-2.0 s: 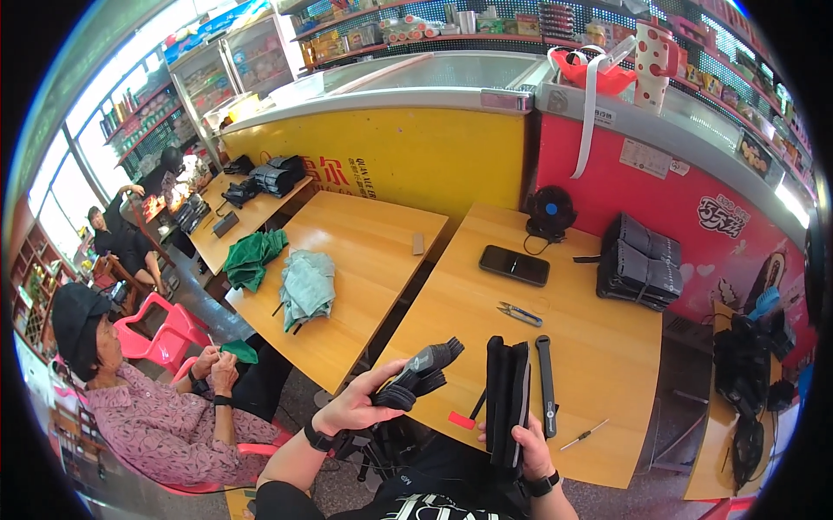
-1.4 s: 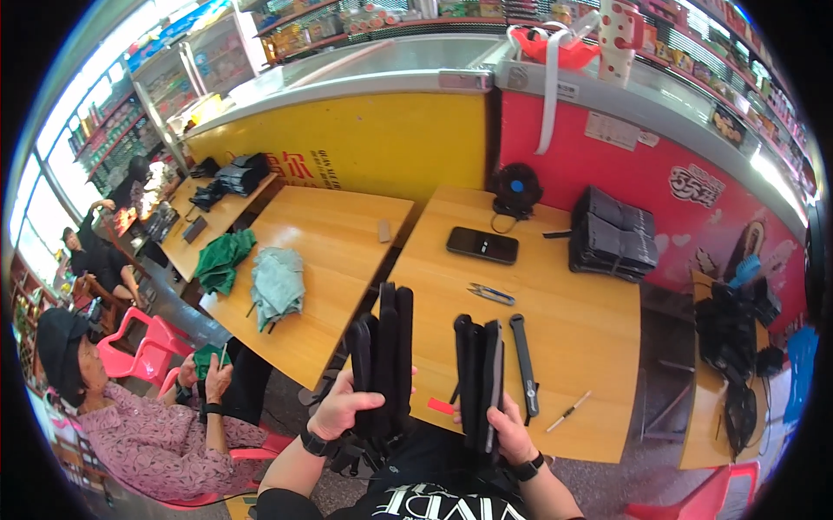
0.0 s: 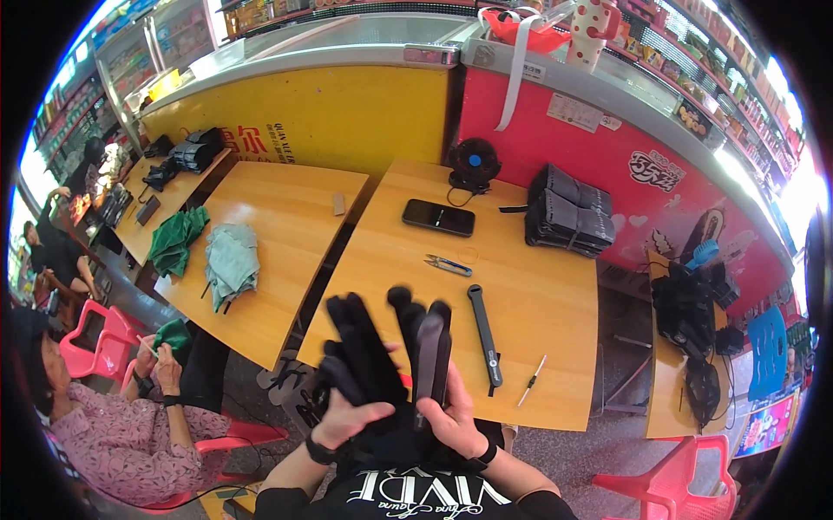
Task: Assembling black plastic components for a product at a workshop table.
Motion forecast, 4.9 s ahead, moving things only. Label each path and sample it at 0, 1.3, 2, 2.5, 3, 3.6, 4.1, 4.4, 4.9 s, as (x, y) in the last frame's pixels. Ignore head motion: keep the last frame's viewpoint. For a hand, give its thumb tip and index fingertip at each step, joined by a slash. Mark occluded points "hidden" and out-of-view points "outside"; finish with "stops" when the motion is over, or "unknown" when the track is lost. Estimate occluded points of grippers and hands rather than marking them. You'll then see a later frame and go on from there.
bundle of black straps: (364, 357) (288, 220) (313, 206) stops
dark grey strap with logo: (485, 335) (485, 335) (485, 335) (485, 335) (499, 323) (513, 351) (546, 368) (497, 364) (429, 408)
left hand: (392, 410)/(384, 349) (305, 233)/(284, 216) (334, 225)/(297, 205) (308, 240)/(286, 225) (293, 420)/(298, 422) (372, 419)/(370, 408) (363, 418)/(361, 414) (354, 419)/(348, 415) (327, 416)/(326, 413)
right hand: (412, 410)/(430, 358) (473, 378)/(483, 351) (474, 381)/(482, 356) (472, 387)/(478, 361) (503, 373)/(495, 355) (506, 384)/(508, 364) (492, 394)/(505, 354) (472, 388)/(497, 352) (391, 431)/(381, 421)

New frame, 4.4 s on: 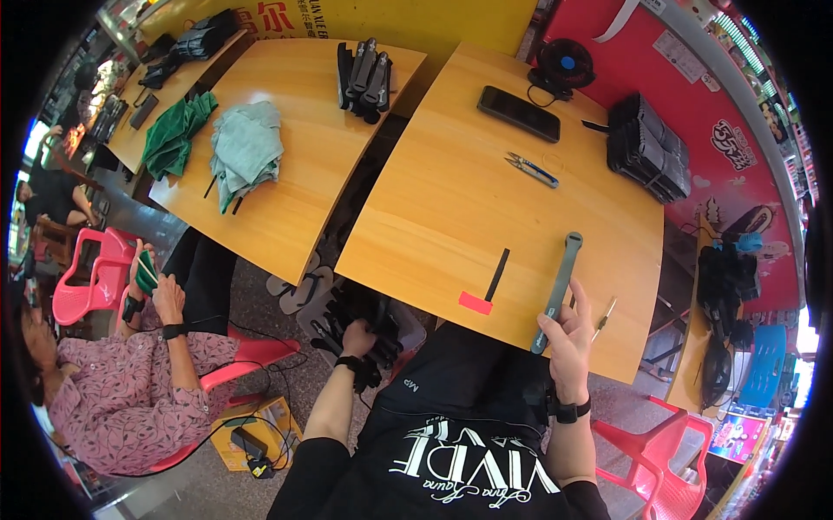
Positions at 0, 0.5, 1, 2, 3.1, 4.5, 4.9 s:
dark grey strap with logo: (557, 292) (484, 339) (415, 337) (510, 356) (419, 324) (416, 332) (421, 335)
bunch of black and grey straps: (358, 318) (360, 335) (346, 352) (363, 318) (344, 342) (337, 376) (339, 376)
left hand: (375, 334)/(368, 328) (349, 333)/(348, 330) (320, 309)/(329, 321) (384, 339)/(385, 312) (335, 350)/(330, 333) (312, 383)/(294, 357) (310, 366)/(304, 355)
right hand: (542, 321)/(570, 283) (449, 369)/(441, 357) (409, 374)/(399, 362) (475, 393)/(476, 370) (407, 379)/(409, 351) (394, 392)/(408, 377) (399, 397)/(413, 381)

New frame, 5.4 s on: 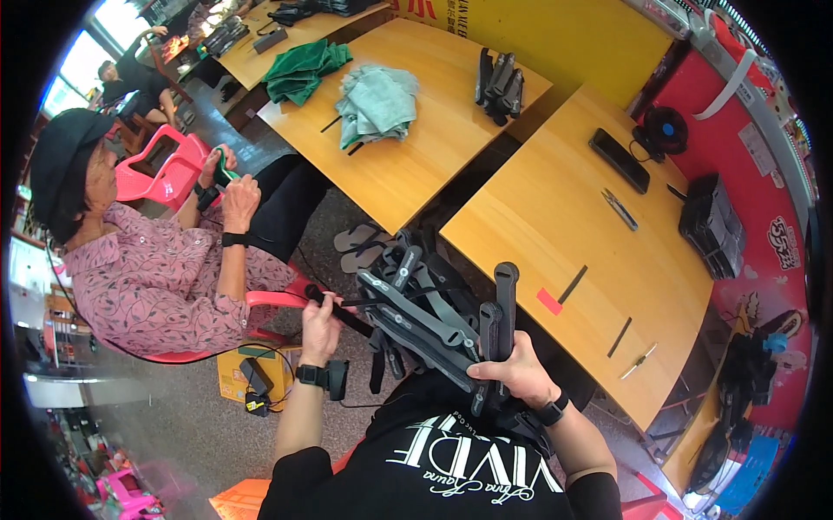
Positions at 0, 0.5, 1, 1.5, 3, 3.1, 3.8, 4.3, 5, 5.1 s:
dark grey strap with logo: (505, 316) (522, 334) (484, 331) (494, 338) (490, 311) (490, 312) (496, 316) (503, 318) (429, 278) (430, 278)
bunch of black and grey straps: (423, 325) (432, 333) (430, 327) (439, 331) (426, 320) (426, 320) (428, 325) (434, 335) (370, 318) (375, 317)
left hand: (326, 295)/(330, 296) (305, 310)/(307, 314) (416, 351)/(436, 329) (315, 249)/(322, 249) (441, 371)/(444, 362) (442, 372)/(444, 362) (426, 381)/(432, 372) (276, 308)/(275, 299) (372, 292)/(371, 274) (379, 292)/(378, 273)
right hand: (472, 370)/(489, 357) (487, 393)/(486, 363) (462, 383)/(461, 353) (472, 388)/(468, 359) (460, 354)/(466, 341) (461, 355)/(468, 342) (463, 359)/(479, 351) (475, 370)/(489, 358) (420, 327)/(418, 305) (419, 328)/(418, 306)

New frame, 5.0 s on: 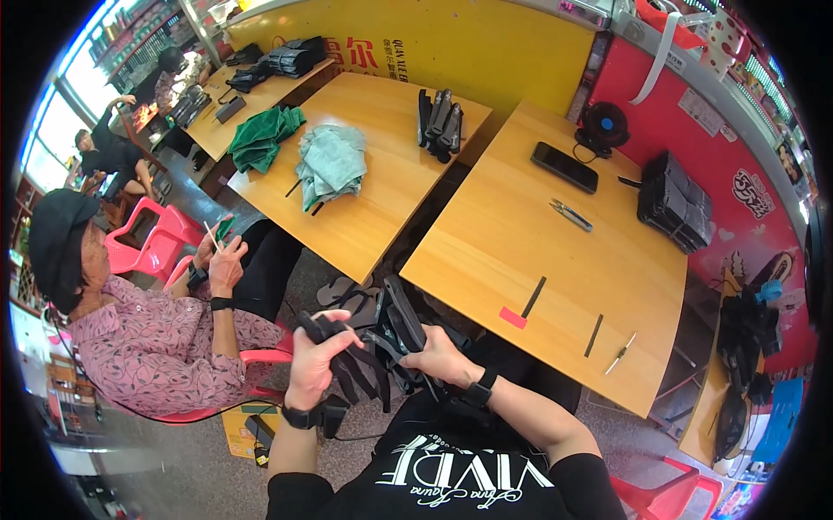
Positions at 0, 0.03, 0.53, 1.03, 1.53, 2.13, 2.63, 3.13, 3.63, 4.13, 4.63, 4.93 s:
bunch of black and grey straps: (354, 357) (359, 356) (386, 349) (348, 328) (505, 335) (519, 322) (508, 316) (493, 300) (398, 185) (408, 177) (405, 168) (405, 168)
left hand: (351, 333)/(348, 318) (357, 333)/(355, 316) (395, 334)/(408, 307) (313, 318)/(326, 282) (527, 325)/(532, 295) (519, 309)/(528, 287) (522, 322)/(521, 285) (514, 322)/(513, 277) (404, 163)/(403, 163) (410, 156)/(381, 152) (345, 287)/(357, 285) (398, 349)/(392, 343)
right hand: (403, 360)/(399, 340) (403, 362)/(399, 342) (406, 373)/(401, 364) (423, 370)/(395, 339) (496, 405)/(482, 348) (502, 374)/(505, 338) (494, 373)/(497, 339) (488, 376)/(479, 335) (538, 364)/(536, 338) (539, 363)/(538, 339) (535, 371)/(535, 346) (499, 390)/(495, 369)

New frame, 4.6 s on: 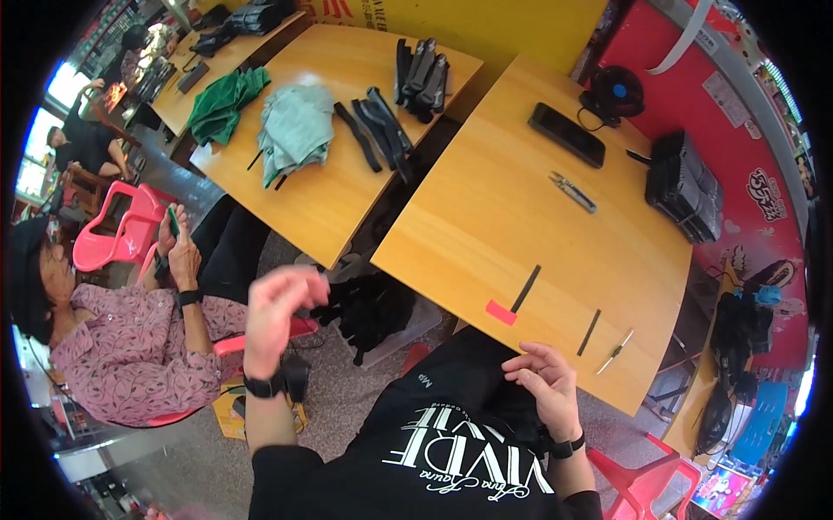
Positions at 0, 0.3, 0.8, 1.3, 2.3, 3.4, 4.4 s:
tangled bunch of black straps: (368, 309) (368, 309) (378, 314) (376, 315) (355, 327) (372, 333) (404, 341)
left hand: (306, 284)/(319, 279) (375, 328)/(369, 321) (358, 286)/(345, 279) (357, 311)/(350, 309) (341, 328)/(343, 333) (358, 343)/(352, 332) (367, 321)/(361, 310)
right hand: (520, 373)/(522, 345) (481, 392)/(476, 370) (488, 404)/(489, 386) (459, 392)/(456, 377) (370, 341)/(367, 339) (386, 361)/(385, 365) (449, 399)/(443, 401)

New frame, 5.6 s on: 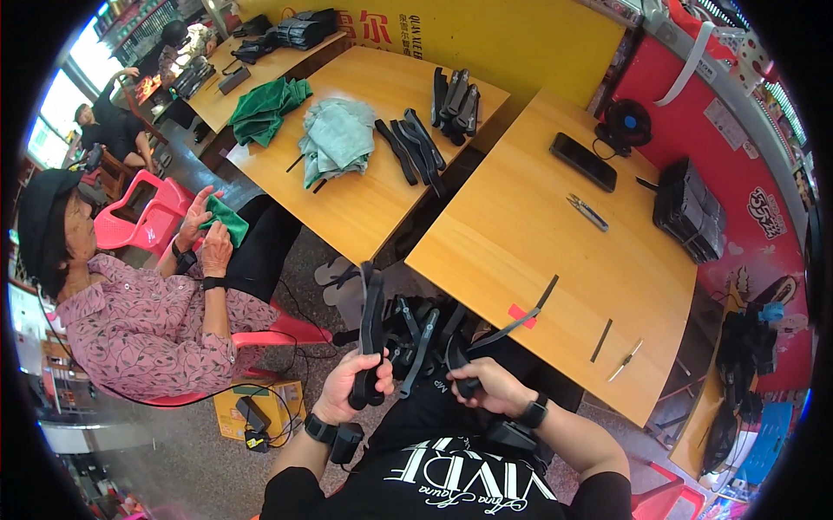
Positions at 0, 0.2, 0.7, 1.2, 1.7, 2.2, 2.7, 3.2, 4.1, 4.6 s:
tangled bunch of black straps: (372, 335) (356, 332) (351, 335) (337, 333) (402, 352) (429, 344) (444, 344) (448, 371) (465, 376) (492, 366)
left hand: (374, 356)/(384, 352) (359, 348)/(371, 352) (335, 358)/(377, 351) (311, 361)/(368, 353) (404, 381)/(413, 374) (428, 393)/(424, 370) (436, 393)/(428, 365) (428, 349)/(420, 309) (416, 296)/(415, 290) (449, 358)/(454, 331)
right hand: (453, 371)/(456, 381) (440, 365)/(439, 377) (447, 367)/(444, 376) (440, 358)/(437, 370) (442, 354)/(437, 365) (434, 339)/(417, 351) (426, 367)/(418, 349) (435, 381)/(423, 361) (454, 394)/(443, 377) (480, 385)/(477, 377)

